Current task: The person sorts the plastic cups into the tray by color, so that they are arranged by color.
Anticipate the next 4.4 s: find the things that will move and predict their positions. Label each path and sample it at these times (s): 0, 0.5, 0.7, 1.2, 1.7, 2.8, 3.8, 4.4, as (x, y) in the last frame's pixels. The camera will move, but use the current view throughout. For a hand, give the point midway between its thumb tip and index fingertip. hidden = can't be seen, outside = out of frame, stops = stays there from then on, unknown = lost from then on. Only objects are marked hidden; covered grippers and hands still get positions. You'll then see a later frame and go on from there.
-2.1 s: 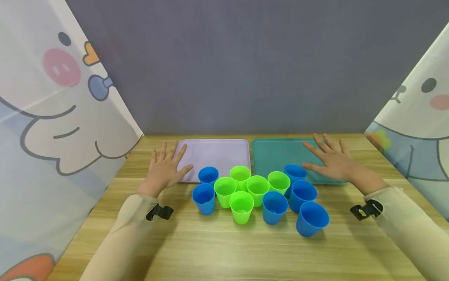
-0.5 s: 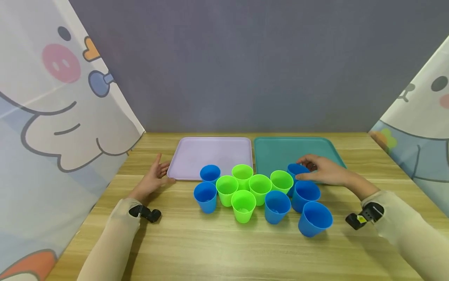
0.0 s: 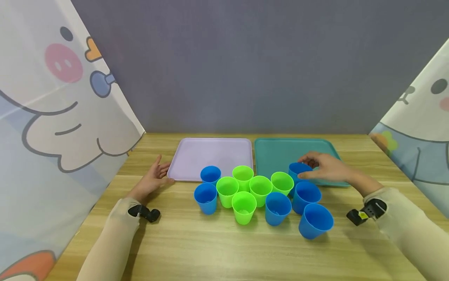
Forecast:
blue plastic cup: (300, 172) (294, 164) (289, 158) (269, 144) (255, 134) (242, 139) stops
right hand: (303, 170) (297, 159) (291, 153) (270, 138) (255, 129) (242, 129) (251, 128) (270, 136)

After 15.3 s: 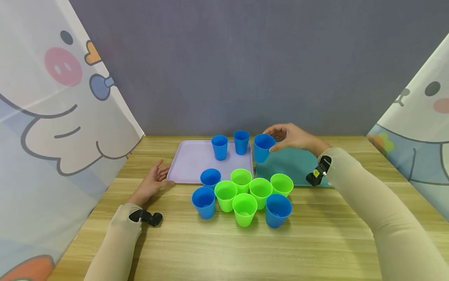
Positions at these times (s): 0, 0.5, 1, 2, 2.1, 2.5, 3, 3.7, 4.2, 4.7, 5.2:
blue plastic cup: (263, 148) (250, 149) (245, 155) stops
blue plastic cup: (278, 211) (278, 211) (278, 211) (278, 211) (278, 211) (278, 211) (278, 211) (276, 214) (282, 196) (272, 170) (255, 157)
right hand: (268, 143) (253, 145) (246, 150) (259, 154) (263, 157) (277, 183) (285, 204) (280, 216) (286, 196) (278, 168) (258, 152)

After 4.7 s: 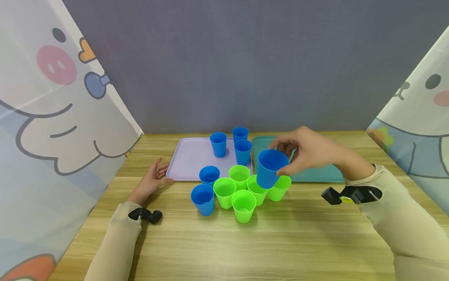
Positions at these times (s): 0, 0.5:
blue plastic cup: (271, 168) (254, 154)
right hand: (276, 166) (257, 150)

